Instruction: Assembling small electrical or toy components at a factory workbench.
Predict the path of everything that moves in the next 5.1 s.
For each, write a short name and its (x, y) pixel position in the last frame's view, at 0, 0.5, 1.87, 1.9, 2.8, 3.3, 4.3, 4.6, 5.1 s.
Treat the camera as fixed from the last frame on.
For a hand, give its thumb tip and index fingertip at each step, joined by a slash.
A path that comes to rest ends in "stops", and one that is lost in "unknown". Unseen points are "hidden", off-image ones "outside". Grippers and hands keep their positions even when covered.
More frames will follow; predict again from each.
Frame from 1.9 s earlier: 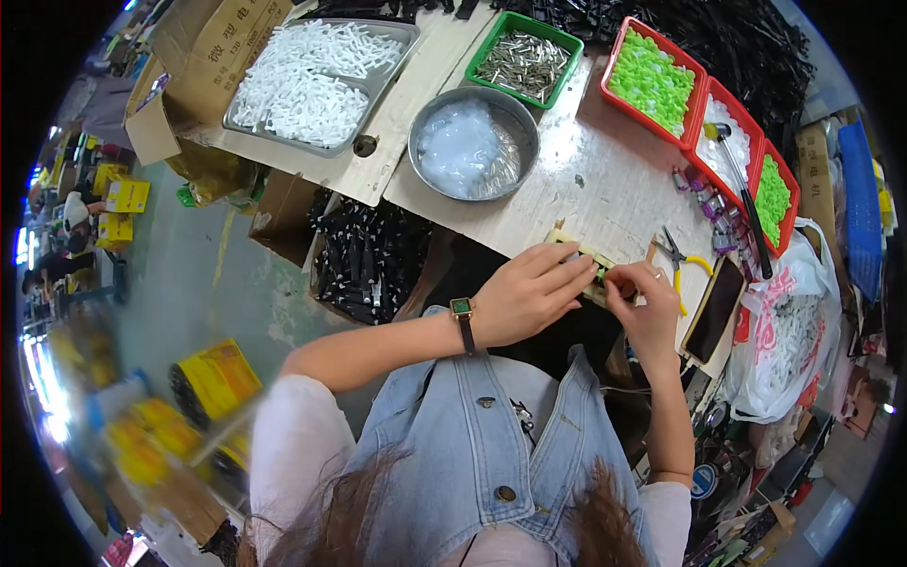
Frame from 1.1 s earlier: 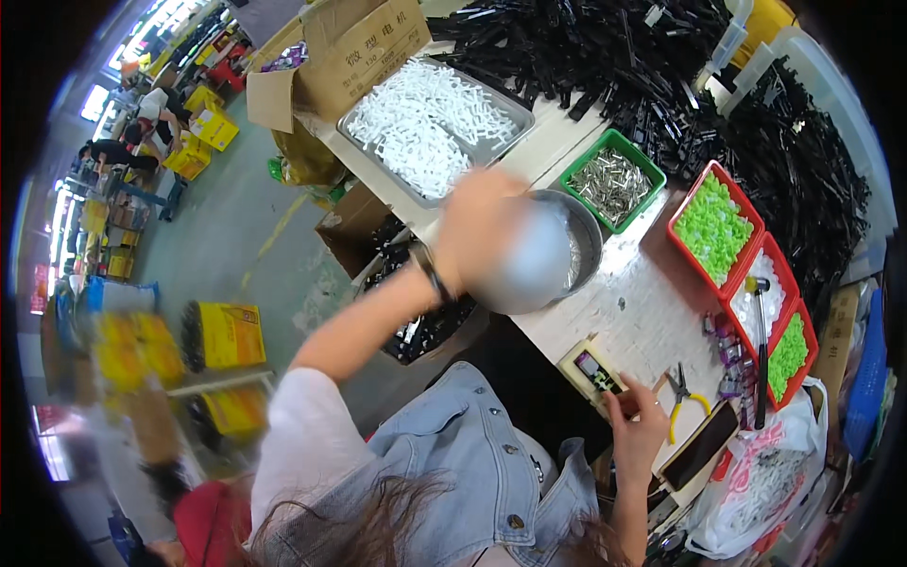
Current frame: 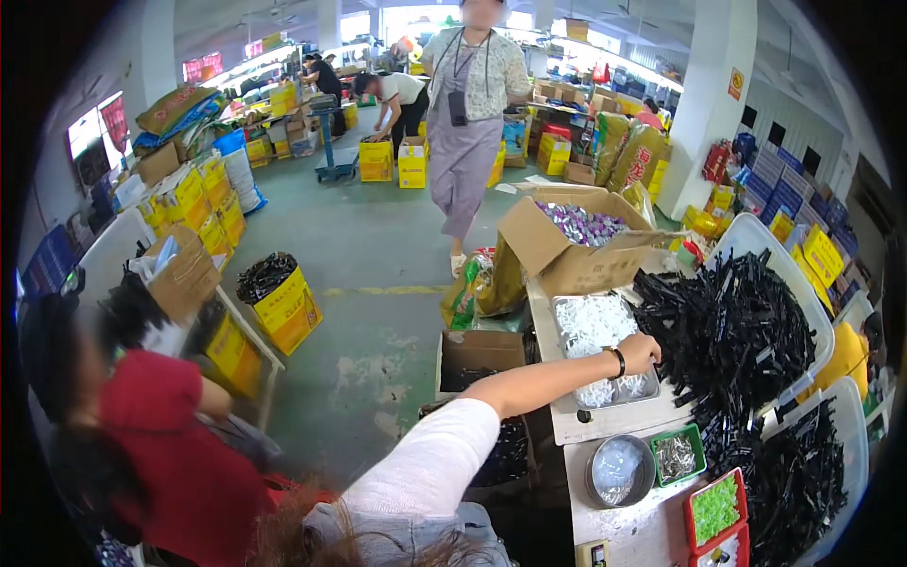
black plastic housing with motor and gears: (598, 557) (598, 557) (598, 557) (598, 557) (598, 557) (598, 557) outside stops
white plastic shaft piece: hidden hidden outside outside (662, 553) outside outside stops
left hand: (647, 363)/(655, 361) (392, 107)/(373, 95) (615, 485)/(621, 483) (614, 487)/(620, 486) (648, 523)/(655, 518) (635, 541)/(638, 543) outside stops
right hand: outside outside outside outside outside/(669, 559) outside outside stops

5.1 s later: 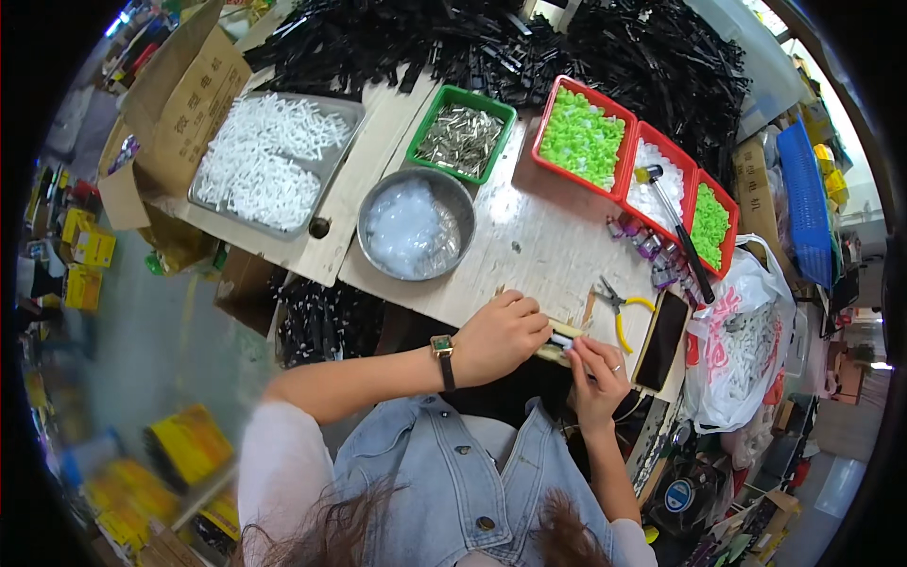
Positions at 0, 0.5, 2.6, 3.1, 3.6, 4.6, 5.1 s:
right hand: (574, 352)/(580, 341) (557, 364)/(569, 348) unknown

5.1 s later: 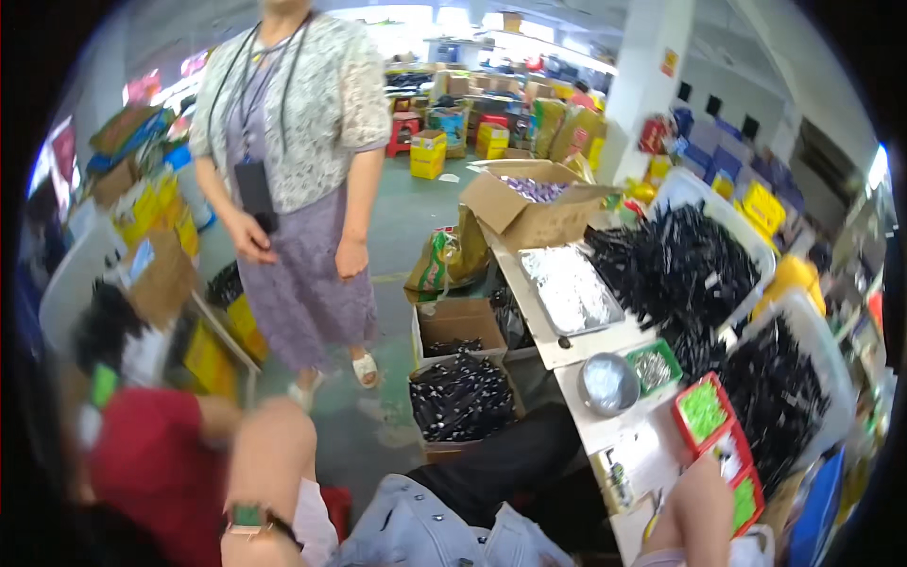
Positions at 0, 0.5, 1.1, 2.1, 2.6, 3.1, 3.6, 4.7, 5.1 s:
small mallet with black handle: hidden (726, 479) (726, 479) (726, 479) (735, 499) (660, 508) (631, 505) (722, 480) (723, 484)
black plastic housing with motor and gears: (619, 482) (619, 482) (619, 482) (619, 482) (619, 482) (619, 482) (619, 482) (629, 468) (658, 428)
black plastic cover shell: hidden hidden (694, 432) (628, 489) (621, 495) (624, 493) (619, 483) (619, 475) (647, 438)
left hand: outside (153, 488)/(173, 501) (572, 485)/(588, 462) (600, 492)/(638, 469) (606, 484)/(631, 479) (612, 481)/(635, 478) (597, 490)/(617, 472) (630, 515)/(638, 511) (661, 403)/(669, 423)

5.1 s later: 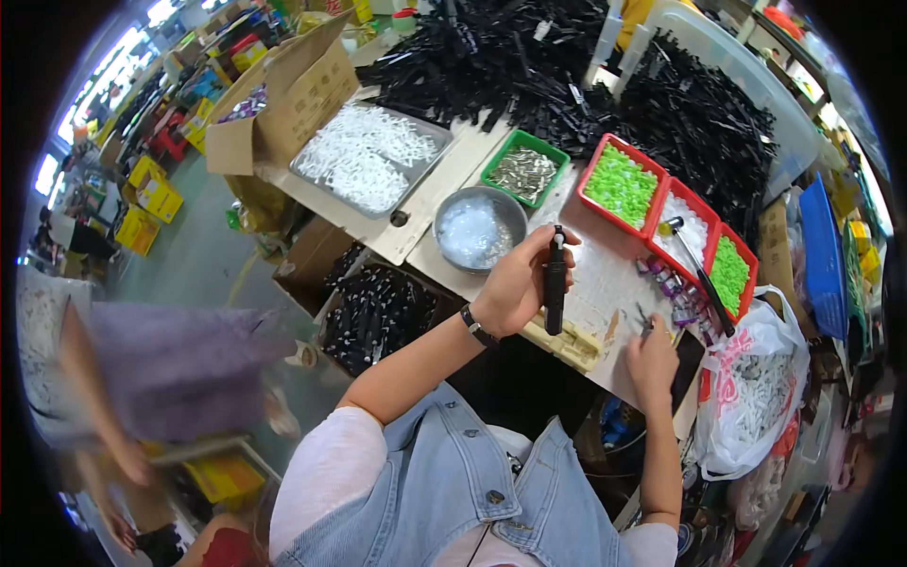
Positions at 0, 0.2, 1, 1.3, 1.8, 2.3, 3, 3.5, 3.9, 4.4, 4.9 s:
yellow-handled pliers: (646, 327) (638, 289) (425, 269) (416, 280) (476, 265) (564, 289) (640, 311) stops
black plastic housing with motor and gears: (556, 281) (534, 291) (360, 299) (346, 355) hidden hidden hidden hidden hidden hidden hidden
black plastic cover shell: (556, 281) (541, 288) (397, 283) (382, 329) hidden hidden hidden hidden hidden hidden hidden
black plastic housing shell: hidden hidden hidden hidden hidden hidden hidden hidden (565, 120) (560, 314) (576, 342)
left hand: (545, 228)/(572, 244) (531, 232)/(559, 243) (424, 269)/(424, 249) (390, 288)/(413, 301) (303, 253)/(271, 238) (99, 267)/(69, 266) (532, 216)/(531, 201) (568, 119)/(585, 118) (555, 113)/(565, 107) (561, 326)/(580, 307) (527, 360)/(565, 332)
right hand: (641, 336)/(653, 317) (631, 295)/(637, 289) (467, 265)/(474, 259) (436, 273)/(444, 267) (497, 264)/(508, 262) (589, 256)/(594, 243) (633, 319)/(647, 312) (638, 284)/(645, 267) (662, 249)/(666, 241) (582, 340)/(584, 309) (628, 315)/(640, 295)

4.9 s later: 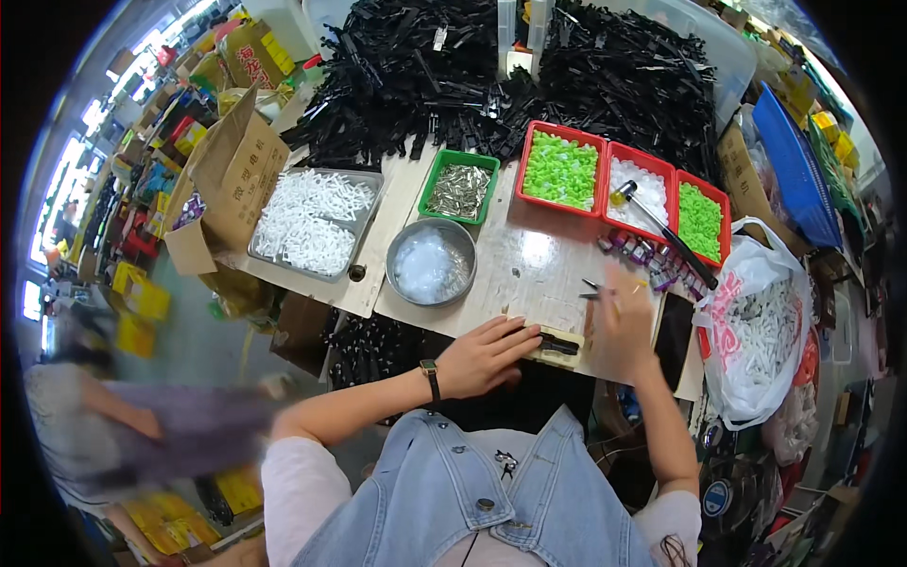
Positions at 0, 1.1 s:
left hand: (512, 373)/(538, 338) (314, 350)/(306, 336)
right hand: (599, 299)/(605, 275) (585, 244)/(599, 232)

